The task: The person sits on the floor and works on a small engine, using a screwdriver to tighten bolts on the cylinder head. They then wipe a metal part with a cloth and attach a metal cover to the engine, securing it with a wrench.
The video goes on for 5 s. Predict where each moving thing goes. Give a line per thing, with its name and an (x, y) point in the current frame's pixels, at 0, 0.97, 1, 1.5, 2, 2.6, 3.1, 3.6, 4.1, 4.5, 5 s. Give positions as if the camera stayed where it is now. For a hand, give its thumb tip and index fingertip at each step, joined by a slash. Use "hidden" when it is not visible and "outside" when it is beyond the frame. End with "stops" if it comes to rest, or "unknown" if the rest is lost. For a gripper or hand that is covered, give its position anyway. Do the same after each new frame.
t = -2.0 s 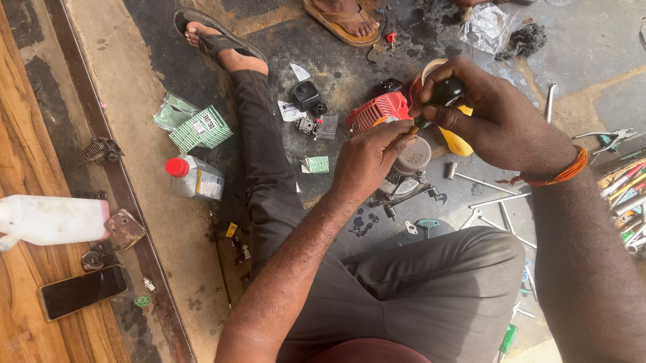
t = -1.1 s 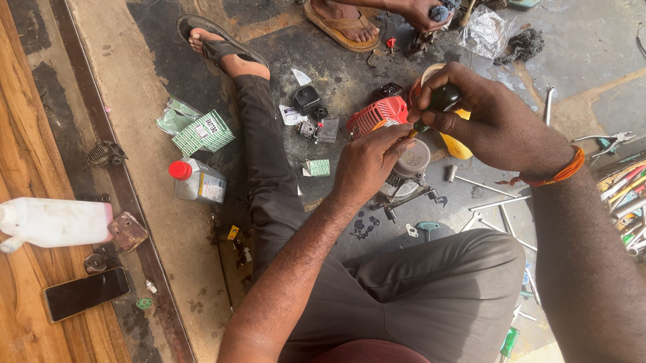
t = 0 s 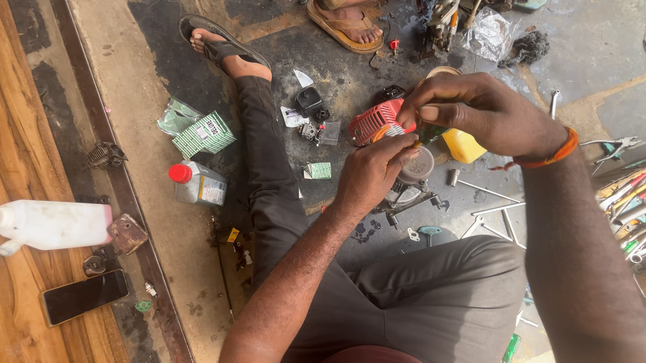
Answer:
screwdriver with dark green handle and yellow shaft: (429, 134) (388, 122) (387, 122) (401, 123) (399, 125) (397, 128) (389, 129) (387, 126) (396, 131) (385, 128) (399, 131)
small metal engine: (409, 171) (386, 158) (386, 158) (392, 157) (384, 156) (392, 163) (391, 164) (391, 165) (395, 168) (394, 173) (400, 173)
left hand: (416, 156)/(413, 137) (426, 185)/(383, 151) (425, 186)/(383, 152) (428, 179)/(386, 151) (429, 180)/(388, 153) (429, 177)/(387, 148) (431, 180)/(387, 150) (432, 179)/(389, 152) (430, 180)/(389, 153) (424, 179)/(385, 157) (431, 179)/(389, 153)
right hand: (430, 114)/(410, 120) (443, 91)/(426, 137) (442, 90)/(424, 137) (444, 83)/(443, 126) (398, 113)/(391, 152) (442, 93)/(433, 139) (427, 102)/(423, 146) (426, 98)/(420, 146) (473, 99)/(459, 146) (448, 117)/(430, 156) (463, 98)/(470, 139)

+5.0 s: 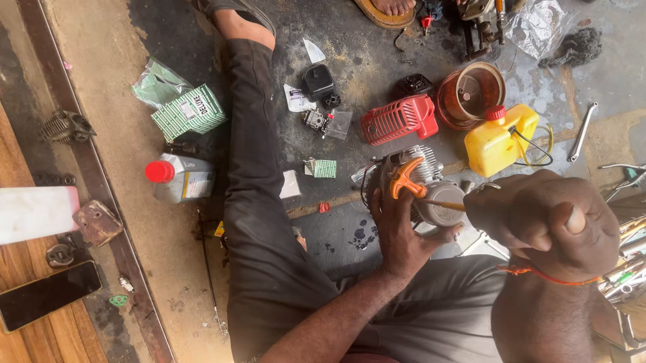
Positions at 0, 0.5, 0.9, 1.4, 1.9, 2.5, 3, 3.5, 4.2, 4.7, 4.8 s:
screwdriver with dark green handle and yellow shaft: (457, 207) (472, 209) (468, 208) (446, 200) (446, 208) (555, 328) outside (387, 244) (406, 295) stops
teal T-handle key: (434, 243) (434, 243) (434, 243) (434, 243) (434, 243) (434, 243) (434, 243) (465, 241) (545, 235) (572, 279) (567, 276)
small metal engine: (416, 189) (416, 187) (416, 186) (413, 183) (410, 185) (422, 195) (437, 211) (434, 195) (434, 195) (442, 198) (439, 194)
left hand: (464, 230)/(418, 187) (461, 225)/(417, 185) (463, 225)/(419, 184) (462, 228)/(416, 184) (457, 233)/(411, 187) (461, 232)/(416, 187) (418, 253)/(407, 222) (305, 277)/(257, 238) (350, 252)/(330, 220) (510, 248)/(506, 220) (507, 247)/(502, 219)
right hand: (578, 213)/(555, 245) (620, 208)/(572, 240) (602, 211)/(566, 238) (540, 209)/(521, 244) (529, 239)/(497, 259) outside/(593, 288) outside/(597, 323) (424, 203)/(427, 204) (543, 239)/(548, 232) (571, 282)/(585, 249) (565, 280)/(573, 247)

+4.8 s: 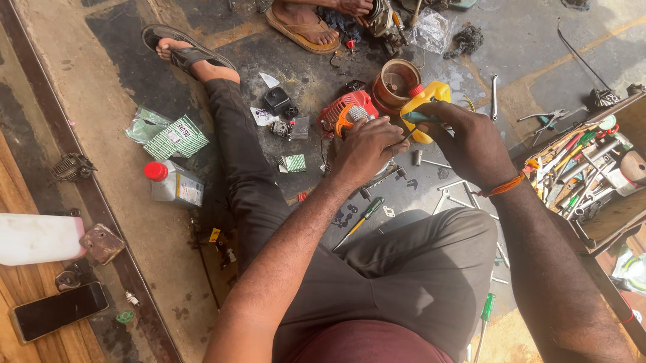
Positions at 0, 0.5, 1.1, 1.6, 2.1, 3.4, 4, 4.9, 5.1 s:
teal T-handle key: (416, 120) (405, 124) (403, 137) (421, 121) (422, 140) (404, 133) (386, 143) (387, 157) (387, 149)
left hand: (407, 149)/(401, 136) (402, 148)/(397, 138) (399, 155)/(396, 148) (399, 155)/(398, 146) (403, 159)/(401, 150) (398, 177)/(395, 131) (398, 173)/(394, 126) (401, 170)/(396, 130) (397, 177)/(392, 134)
right hand: (421, 128)/(419, 110) (415, 128)/(408, 112) (420, 150)/(399, 124) (414, 128)/(413, 109) (425, 147)/(419, 123) (392, 146)/(386, 142) (383, 110)/(388, 90) (392, 167)/(379, 164) (386, 156)/(385, 145)

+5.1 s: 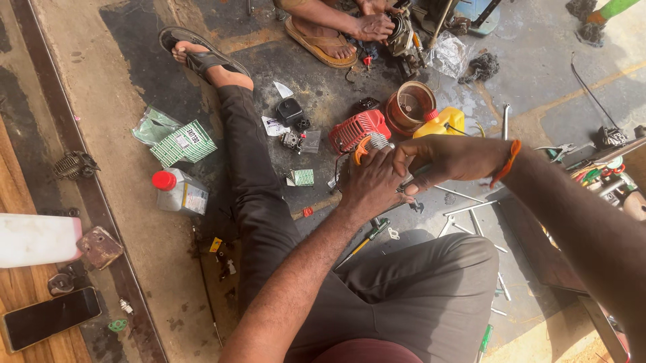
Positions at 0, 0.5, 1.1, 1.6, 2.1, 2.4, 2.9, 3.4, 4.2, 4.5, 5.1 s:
teal T-handle key: (406, 184) (412, 173) (467, 138) (432, 233) hidden hidden hidden (428, 238) stops
small metal engine: (376, 168) (373, 166) (385, 169) (377, 175) (370, 173) (381, 177) (376, 189) (348, 212) (361, 190) (362, 191) (369, 191)
orange starter pull handle: (361, 149) (361, 149) (361, 149) (361, 149) (361, 149) (377, 168) (434, 193) (320, 253) (336, 217) (338, 221) (338, 215)
left hand: (407, 205)/(405, 162) (407, 202)/(406, 151) (404, 202)/(409, 138) (363, 182)/(356, 161) (278, 240)/(230, 226) (297, 217)/(256, 199) (357, 198)/(352, 177) (309, 179)/(353, 182) (337, 198)/(336, 202) (337, 204)/(329, 198) (362, 161)/(343, 141)
right hand: (404, 190)/(402, 177) (412, 138)/(426, 131) (463, 143)/(479, 144) (408, 249)/(424, 238) (359, 183)/(387, 141) (381, 188)/(406, 157) (398, 214)/(403, 182) (350, 264)/(358, 230) (352, 236)/(347, 215) (358, 243)/(351, 220) (347, 219)/(386, 205)

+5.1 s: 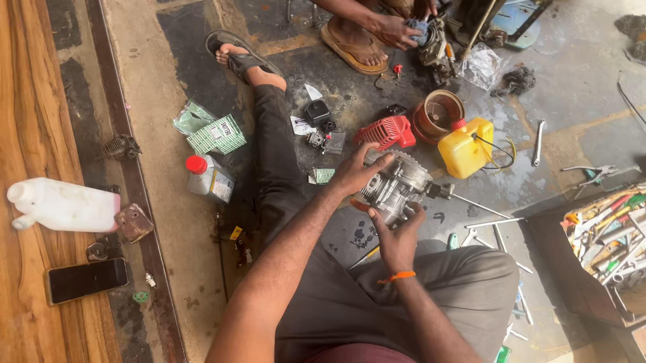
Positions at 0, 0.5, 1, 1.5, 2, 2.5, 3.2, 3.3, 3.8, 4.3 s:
small metal engine: (395, 187) (393, 170) (319, 198) (336, 167) (362, 172) (371, 183) (344, 182) (345, 180) (337, 180) (342, 187)
orange starter pull handle: (360, 206) (385, 211) (340, 212) (356, 179) (382, 186) (379, 195) (374, 208) (374, 207) (370, 207) (369, 211)
metal sprocket stand: (404, 165) (404, 165) (404, 165) (417, 162) (429, 149) stops
left hand: (389, 157)/(373, 139) (386, 200)/(376, 116) (327, 195)/(299, 168) (343, 162)/(312, 144) (370, 177)/(353, 145) (368, 180)/(367, 157) (341, 185)/(340, 155) (342, 184)/(341, 151) (334, 183)/(337, 150) (338, 186)/(346, 149)
right hand: (371, 212)/(412, 203) (424, 186)/(420, 167) (375, 180)/(369, 177) (403, 194)/(414, 175) (376, 189)/(383, 176) (372, 200)/(386, 183) (369, 205)/(366, 209) (365, 205)/(363, 211) (359, 207)/(358, 212) (360, 209)/(358, 215)

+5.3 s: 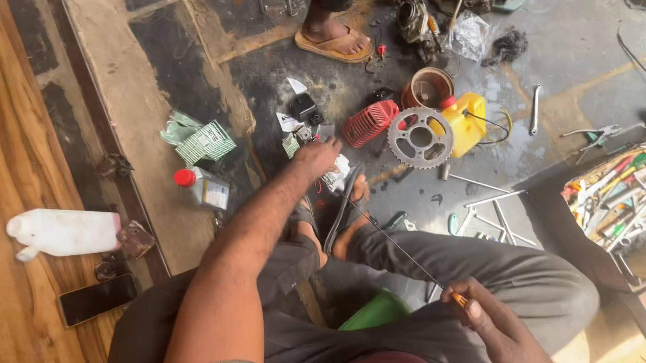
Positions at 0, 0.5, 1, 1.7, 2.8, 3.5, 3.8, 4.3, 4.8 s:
small metal engine: (334, 172) (327, 179) (325, 178) (332, 182) (326, 182) (327, 174) stops
orange starter pull handle: (459, 299) (432, 331) (402, 310) hidden (383, 205) (507, 246) (356, 194) (502, 260) hidden
left hand: (341, 183)/(339, 156) (326, 182)/(320, 148) (320, 182)/(317, 144) (321, 180)/(317, 152) (318, 180)/(318, 150) (321, 180)/(321, 156) (322, 178)/(320, 150) (321, 171)/(318, 146) (318, 164)/(319, 139)
right hand: (471, 313)/(456, 308) (425, 308)/(414, 307) (381, 289)/(377, 288) (374, 199)/(363, 213) (374, 171)/(356, 188) (372, 179)/(356, 196) (366, 176)/(350, 193) (378, 173)/(360, 192) (369, 172)/(351, 185)

